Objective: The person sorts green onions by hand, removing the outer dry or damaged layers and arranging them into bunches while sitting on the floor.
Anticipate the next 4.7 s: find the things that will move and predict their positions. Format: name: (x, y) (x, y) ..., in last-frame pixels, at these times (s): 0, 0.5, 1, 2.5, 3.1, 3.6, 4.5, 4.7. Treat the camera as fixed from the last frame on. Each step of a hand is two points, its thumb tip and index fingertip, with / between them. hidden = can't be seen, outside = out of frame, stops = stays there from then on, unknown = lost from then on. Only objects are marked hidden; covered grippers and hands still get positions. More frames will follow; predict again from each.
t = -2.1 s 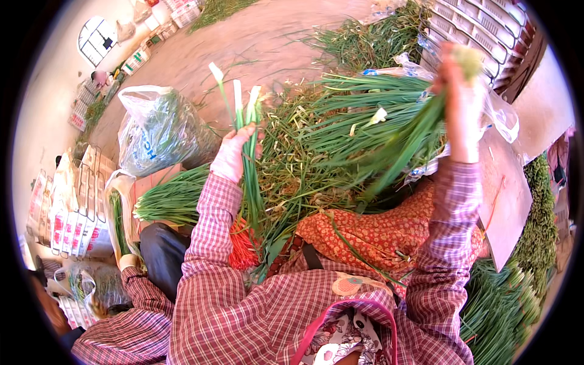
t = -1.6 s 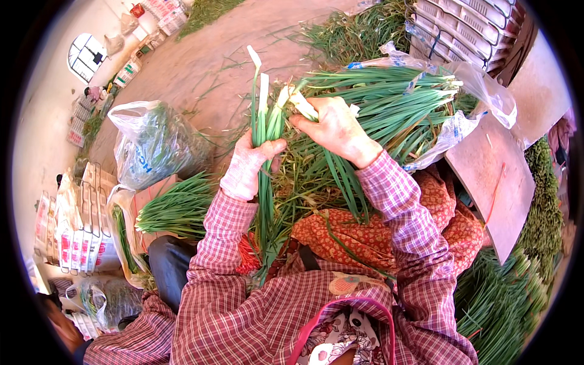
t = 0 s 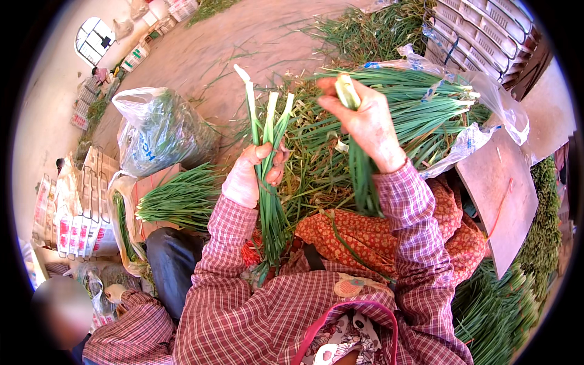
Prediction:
bunch of cleaned green onions: (360, 151) (409, 124) (333, 160) (351, 146) (338, 154) (333, 164) (366, 108) (347, 127)
few green onion stalks: (266, 164) (256, 162) (268, 152) (267, 149) (298, 154) (298, 158) hidden hidden
left hand: (265, 144)/(279, 145) (253, 141)/(256, 138) (281, 143)/(277, 129) (280, 139)/(276, 131) (287, 124)/(290, 114) (286, 108)/(286, 103) (217, 90)/(222, 76) (249, 71)/(261, 43)
right hand: (321, 101)/(324, 84) (449, 56)/(440, 58) (287, 121)/(293, 112) (335, 101)/(335, 99) (311, 110)/(308, 110) (309, 121)/(319, 109) (373, 29)/(370, 36) (358, 31)/(355, 38)

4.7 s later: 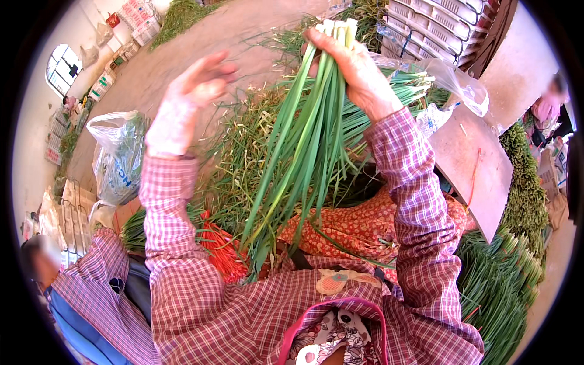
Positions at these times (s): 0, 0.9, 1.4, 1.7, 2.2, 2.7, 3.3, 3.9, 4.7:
bunch of cleaned green onions: (310, 123) (283, 150) (271, 152) (238, 152) (255, 142) (200, 112) (201, 114) (216, 116) (289, 88)
yellowing onion leaf: hidden hidden (375, 154) (389, 135) hidden hidden hidden hidden hidden
left hand: (217, 83)/(225, 58) (280, 74)/(293, 69) (294, 103)/(298, 91) (260, 104)/(259, 85) (272, 84)/(266, 66) (122, 67)/(126, 54) (108, 71)/(108, 59) (117, 58)/(115, 55) outside
right hand: (310, 35)/(309, 43) (280, 110)/(298, 98) (316, 84)/(324, 75) (356, 65)/(360, 60) (283, 57)/(291, 61) (320, 101)/(322, 96) (276, 148)/(282, 146) (299, 99)/(301, 98) (250, 63)/(273, 17)

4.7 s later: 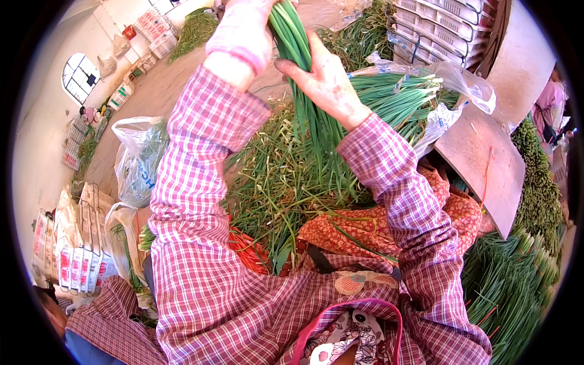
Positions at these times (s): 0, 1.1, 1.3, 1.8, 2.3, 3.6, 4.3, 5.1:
bunch of cleaned green onions: (308, 91) (290, 98) (283, 96) (261, 87) (261, 104) (430, 72) (504, 167) (493, 174)
damaged onion leaf: hidden (317, 111) (324, 107) (343, 50) (394, 27) hidden hidden hidden
left hand: outside (252, 7)/(262, 3) (253, 11)/(264, 4) (282, 38)/(283, 23) (286, 52)/(287, 42) (353, 73)/(356, 68) (410, 169)/(437, 164) (439, 320)/(455, 317)
right hand: (274, 70)/(290, 29) (297, 83)/(303, 73) (305, 83)/(304, 76) (360, 46)/(365, 47) (410, 30)/(410, 29) (445, 100)/(442, 62) (499, 172)/(504, 152) (457, 160)/(460, 148)

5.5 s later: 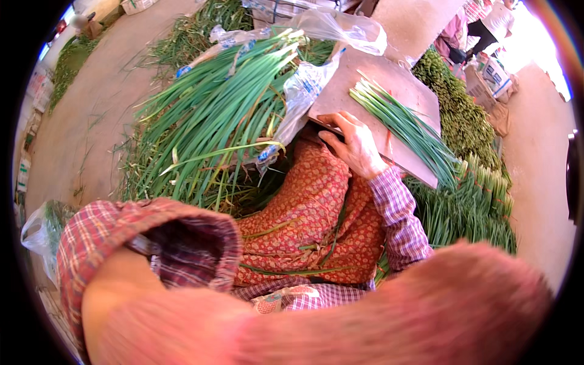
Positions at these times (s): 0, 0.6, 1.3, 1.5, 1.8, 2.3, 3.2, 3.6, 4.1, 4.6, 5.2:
large handful of untrimmed green onions: hidden hidden (265, 81) (263, 81) (247, 83) (210, 99) (204, 109) (190, 118) (87, 143) (116, 145) (89, 172)
left hand: outside/(360, 339) outside/(247, 343) (277, 92)/(264, 51) (276, 90)/(256, 42) (270, 72)/(255, 46) (218, 53)/(213, 47) (210, 72)/(203, 64) (185, 69)/(182, 69) unknown
right hand: (329, 134)/(329, 120) (311, 130)/(313, 117) (304, 46)/(305, 56) (298, 36)/(293, 43) (277, 10)/(268, 15) (271, 38)/(278, 30) (235, 76)/(239, 50) (247, 87)/(251, 72) (246, 70)/(256, 54) (121, 198)/(130, 136) (171, 175)/(164, 136)

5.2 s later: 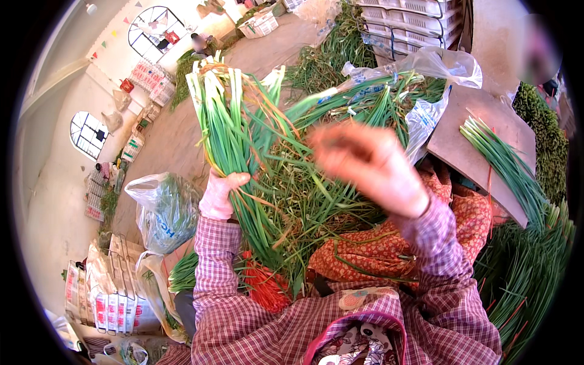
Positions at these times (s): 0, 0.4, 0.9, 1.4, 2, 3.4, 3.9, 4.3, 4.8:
large handful of untrimmed green onions: (233, 160) (248, 163) (253, 177) (231, 169) (225, 161) (239, 160) (238, 159) (221, 163) (248, 156)
clump of dry and loose onion leaves: hidden (285, 99) (312, 119) (360, 113) (351, 130) hidden hidden hidden hidden
left hand: (245, 176)/(245, 153) (257, 203)/(256, 171) (250, 214)/(255, 184) (235, 196)/(233, 169) (228, 185)/(220, 163) (223, 175)/(227, 142) (218, 177)/(222, 145) (206, 176)/(205, 148) (229, 170)/(237, 139)
right hand: (323, 164)/(318, 140) (282, 157)/(287, 96) (325, 112)/(327, 113) (361, 120)/(355, 108) (334, 121)/(327, 125) (294, 137)/(316, 129) (341, 120)/(350, 121) (337, 148)/(340, 142) (298, 138)/(309, 134)

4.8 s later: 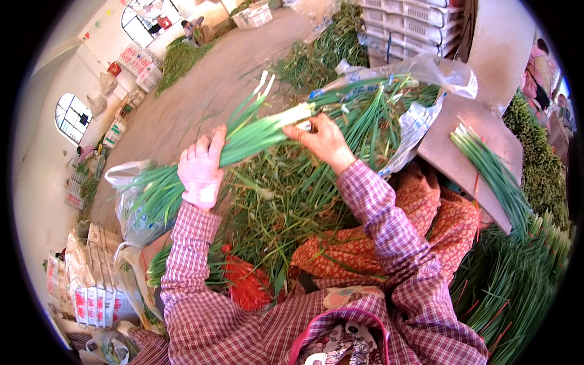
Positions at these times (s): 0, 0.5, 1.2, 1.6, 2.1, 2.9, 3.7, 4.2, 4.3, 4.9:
large handful of untrimmed green onions: (233, 148) (242, 159) (243, 162) (246, 162) (250, 157) (223, 166) (227, 175) (226, 185) (234, 183) (242, 188)
small bunch of green onion stalks: hidden hidden hidden hidden hidden (256, 137) (254, 136) (261, 149) (270, 153) (331, 133)
left hand: (211, 161)/(222, 129) (225, 161)/(233, 136) (225, 165)/(234, 139) (231, 168)/(236, 141) (232, 173)/(234, 147) (231, 181)/(231, 172) (240, 193)/(246, 180) (241, 197)/(249, 189) (245, 203)/(251, 190) (256, 212)/(260, 194)
right hand: (286, 132)/(296, 128) (296, 146)/(296, 137) (295, 149)/(297, 139) (312, 136)/(311, 126) (349, 117)/(349, 115) (310, 178)/(313, 168) (282, 226)/(271, 209) (333, 199)/(332, 177) (323, 181)/(324, 148) (377, 65)/(356, 74)

